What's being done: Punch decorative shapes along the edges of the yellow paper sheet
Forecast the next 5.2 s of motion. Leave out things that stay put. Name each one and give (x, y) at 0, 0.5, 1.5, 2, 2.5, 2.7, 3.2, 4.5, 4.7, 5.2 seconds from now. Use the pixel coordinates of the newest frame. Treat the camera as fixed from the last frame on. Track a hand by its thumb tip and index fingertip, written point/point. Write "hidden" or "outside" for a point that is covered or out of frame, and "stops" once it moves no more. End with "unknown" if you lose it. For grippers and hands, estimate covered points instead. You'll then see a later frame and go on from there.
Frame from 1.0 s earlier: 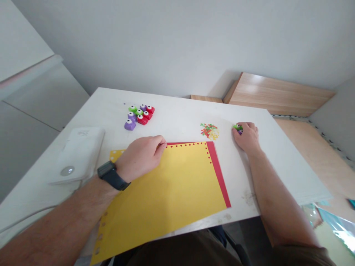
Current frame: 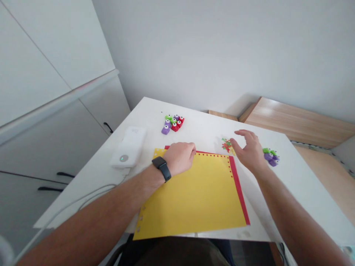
yellow paper sheet: (193, 191) (192, 193) (191, 190) (193, 185) (195, 180) (195, 179) (196, 179) (195, 174) stops
red craft punch: (175, 127) (176, 127) (216, 136) (237, 147) (239, 148) (238, 148) (237, 150) (237, 152) stops
left hand: (194, 151)/(193, 155) (195, 151)/(193, 156) (195, 151)/(195, 156) (195, 148)/(194, 153) (194, 144)/(192, 147) (194, 143)/(191, 145) (193, 143)/(191, 146) (192, 141)/(190, 143) stops
right hand: (232, 140)/(235, 133) (178, 129)/(176, 125) (210, 140)/(211, 131) (238, 150)/(235, 143) (238, 152)/(237, 147) (239, 152)/(236, 147) (238, 153)/(236, 148) (240, 153)/(235, 150) (239, 154)/(234, 152) (239, 154)/(234, 153)

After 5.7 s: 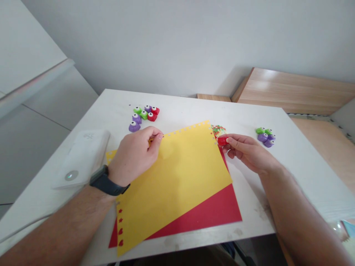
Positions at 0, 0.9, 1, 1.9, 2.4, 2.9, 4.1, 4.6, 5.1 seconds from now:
red craft punch: (223, 140) (224, 140) (224, 139) (222, 145) (222, 145) (221, 145) (219, 150) stops
right hand: (227, 139)/(220, 140) (221, 145)/(219, 140) (221, 144)/(219, 139) (222, 146)/(218, 145) (222, 146)/(217, 146) (221, 146)/(217, 147) (215, 153)/(217, 152) (213, 154)/(216, 152) (214, 152)/(215, 149)

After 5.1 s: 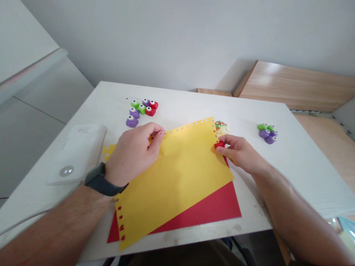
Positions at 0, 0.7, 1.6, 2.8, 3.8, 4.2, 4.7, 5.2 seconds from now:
right hand: (214, 149)/(215, 145) (217, 147)/(217, 143) (218, 147)/(219, 144) (220, 145)/(220, 142) (215, 150)/(217, 147) (216, 150)/(218, 148) stops

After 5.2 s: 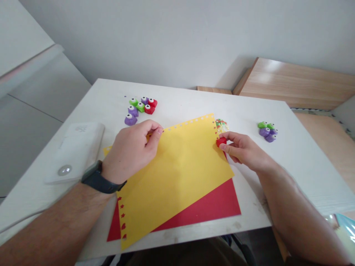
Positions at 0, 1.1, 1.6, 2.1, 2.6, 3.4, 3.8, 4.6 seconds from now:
right hand: (217, 146)/(218, 143) (220, 150)/(217, 144) (220, 147)/(218, 143) (222, 144)/(220, 143) (221, 144)/(220, 143) (220, 144)/(219, 144) (221, 143)/(220, 142) (223, 141)/(222, 140)

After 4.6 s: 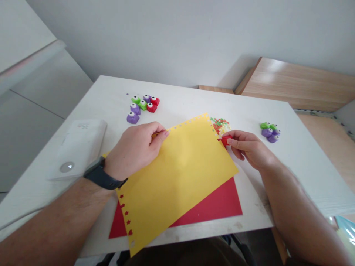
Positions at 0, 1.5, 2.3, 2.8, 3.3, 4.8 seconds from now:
yellow paper sheet: (172, 169) (173, 175) (173, 175) (172, 175) (173, 176) (171, 180)
red craft punch: (226, 140) (232, 130) (234, 129) (237, 129) (232, 130) (215, 140)
right hand: (226, 141)/(224, 140) (228, 136)/(229, 126) (239, 120)/(232, 130) (243, 118)/(235, 129) (233, 125)/(229, 130) (226, 130)/(226, 131)

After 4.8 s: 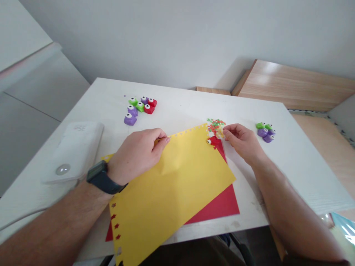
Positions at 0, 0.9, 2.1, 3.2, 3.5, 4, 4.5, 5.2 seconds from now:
yellow paper sheet: (168, 181) (168, 181) (169, 182) (168, 184) (167, 186) (169, 189) stops
red craft punch: (212, 141) (216, 139) (228, 130) (233, 135) (232, 129) (220, 135) (201, 151) (200, 152)
left hand: (168, 139)/(165, 144) (168, 140)/(165, 144) (168, 140)/(165, 144) (168, 141)/(164, 146) (169, 141)/(165, 146) (173, 140)/(172, 137) (195, 157)/(192, 154) (192, 154)/(194, 156)
right hand: (222, 131)/(223, 131) (215, 142)/(214, 134) (231, 124)/(227, 136) (232, 135)/(234, 136) (232, 129)/(231, 132) (223, 133)/(220, 141) (206, 148)/(202, 155) (203, 151)/(199, 158)

